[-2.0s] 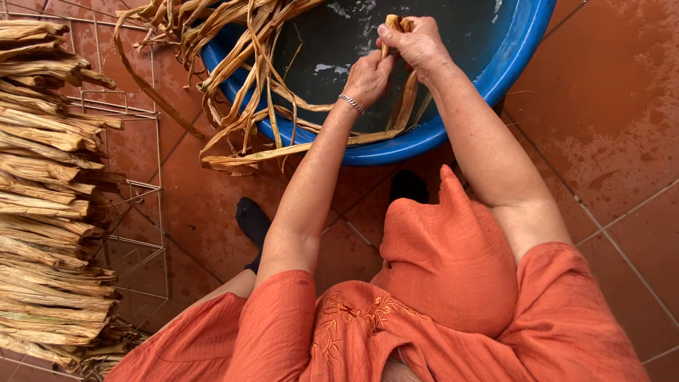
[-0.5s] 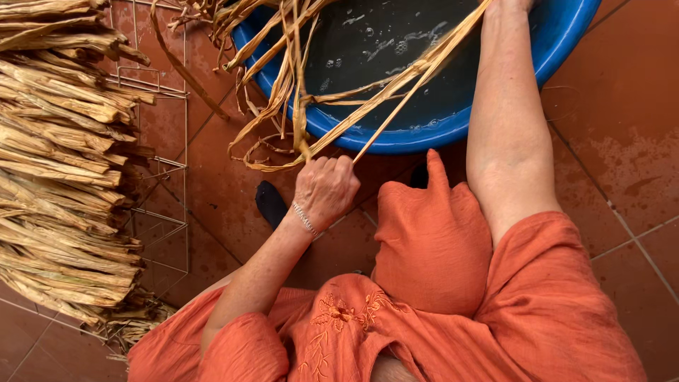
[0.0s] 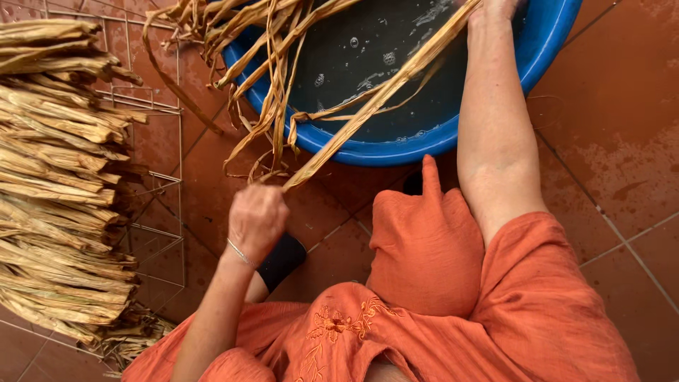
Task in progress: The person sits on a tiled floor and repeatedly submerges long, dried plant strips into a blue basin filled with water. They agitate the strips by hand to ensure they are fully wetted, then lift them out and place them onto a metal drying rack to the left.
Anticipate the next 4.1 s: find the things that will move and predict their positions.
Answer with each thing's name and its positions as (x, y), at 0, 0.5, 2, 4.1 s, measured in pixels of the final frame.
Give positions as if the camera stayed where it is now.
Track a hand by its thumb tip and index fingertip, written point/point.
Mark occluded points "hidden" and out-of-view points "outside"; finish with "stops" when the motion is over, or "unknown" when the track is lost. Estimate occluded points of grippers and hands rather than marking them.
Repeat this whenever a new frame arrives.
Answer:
bundle of long tan plant strips: (387, 90) (398, 100) (411, 87) (393, 107)
left hand: (283, 200)/(281, 195) (354, 66)/(355, 25) (392, 34)/(401, 49) (296, 162)/(293, 155)

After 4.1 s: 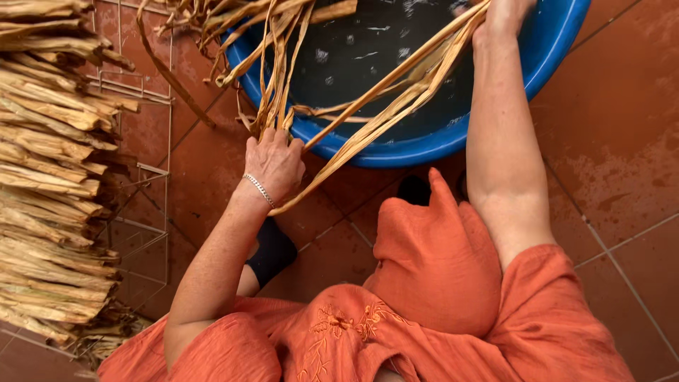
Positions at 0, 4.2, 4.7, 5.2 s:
bundle of long tan plant strips: (398, 106) (447, 59) (393, 62) (389, 7)
left hand: (297, 160)/(295, 152) (379, 92)/(354, 91) (381, 75)/(377, 72) (347, 44)/(339, 39)

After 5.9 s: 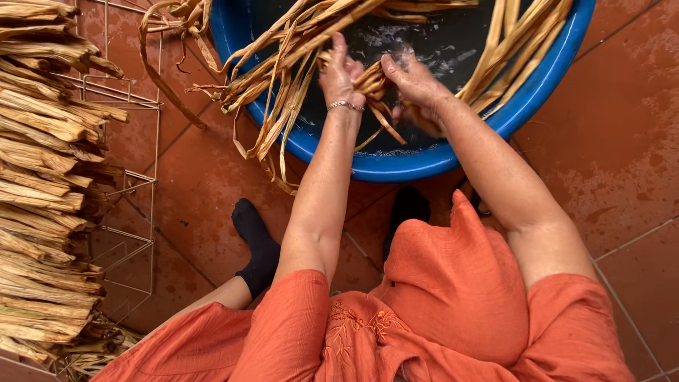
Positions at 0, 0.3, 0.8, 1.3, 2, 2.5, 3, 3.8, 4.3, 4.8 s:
bundle of long tan plant strips: (373, 80) (386, 67) (387, 79) (392, 72) (382, 88) (402, 80) (372, 80) (391, 72) (399, 86) (407, 111)
left hand: (338, 38)/(342, 55) (348, 48)/(352, 52) (368, 53)/(380, 41) (364, 57)/(383, 46) (343, 66)/(331, 49) (375, 86)/(397, 27) (326, 102)/(326, 94) (385, 70)/(385, 55) (386, 67)/(389, 54) (391, 93)/(397, 82)
right hand: (386, 64)/(393, 55) (404, 36)/(401, 65) (380, 27)/(391, 44) (378, 35)/(392, 45) (407, 101)/(415, 48) (424, 91)/(423, 82) (466, 70)/(458, 58) (434, 85)/(434, 35) (457, 76)/(448, 63) (449, 113)/(445, 105)

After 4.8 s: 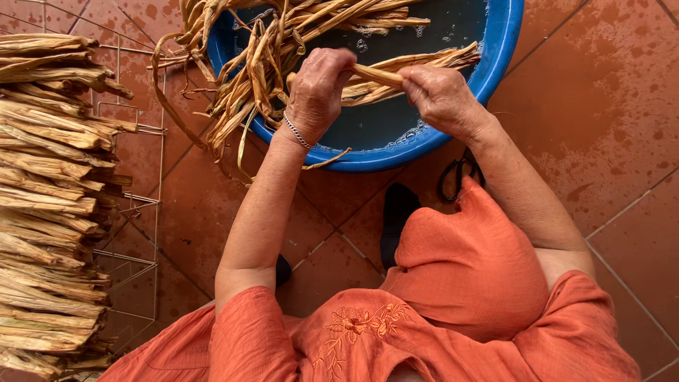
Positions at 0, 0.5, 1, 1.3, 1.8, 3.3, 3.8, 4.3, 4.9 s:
bundle of long tan plant strips: (366, 85) (370, 84) (369, 81) (363, 83) (360, 80) (387, 90) (376, 90) (376, 100) (383, 102)
left hand: (349, 70)/(350, 56) (362, 85)/(360, 85) (385, 102)/(382, 109) (399, 110)/(399, 85) (395, 106)/(395, 102) (378, 98)/(376, 88) (365, 73)/(363, 71) (366, 80)/(364, 76) (377, 89)/(376, 88)
right hand: (402, 83)/(398, 78) (396, 85)/(392, 78) (409, 86)/(411, 91) (410, 88)/(411, 90) (407, 103)/(414, 111) (426, 90)/(427, 79) (425, 54)/(421, 51) (416, 72)/(412, 63) (415, 74)/(414, 79)

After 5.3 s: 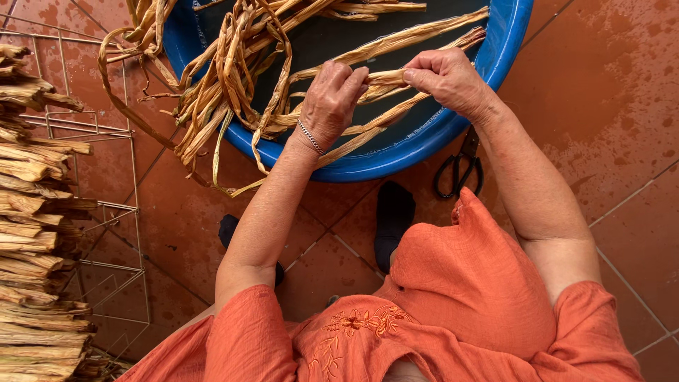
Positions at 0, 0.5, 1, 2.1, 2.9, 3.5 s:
bundle of long tan plant strips: (376, 89) (370, 101) (382, 107) (377, 98) (387, 94) (381, 90)
left hand: (366, 84)/(365, 72) (361, 80)/(359, 79) (379, 96)/(377, 95) (356, 61)/(360, 33) (392, 140)/(378, 69) (399, 97)/(401, 84)
right hand: (404, 75)/(402, 76) (390, 84)/(391, 77) (397, 84)/(398, 85) (430, 31)/(427, 24) (419, 88)/(420, 80) (422, 20)/(412, 13)

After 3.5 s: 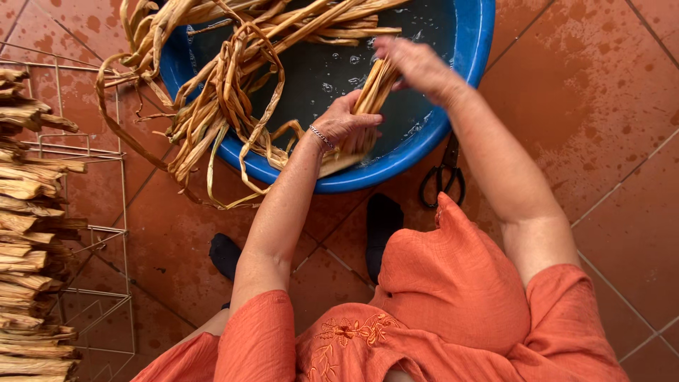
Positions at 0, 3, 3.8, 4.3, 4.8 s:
bundle of long tan plant strips: (363, 111) (60, 171) hidden hidden hidden
right hand: (396, 46)/(388, 40) (89, 134)/(109, 120) (340, 144)/(344, 129) (355, 58)/(354, 61) (360, 54)/(361, 56)

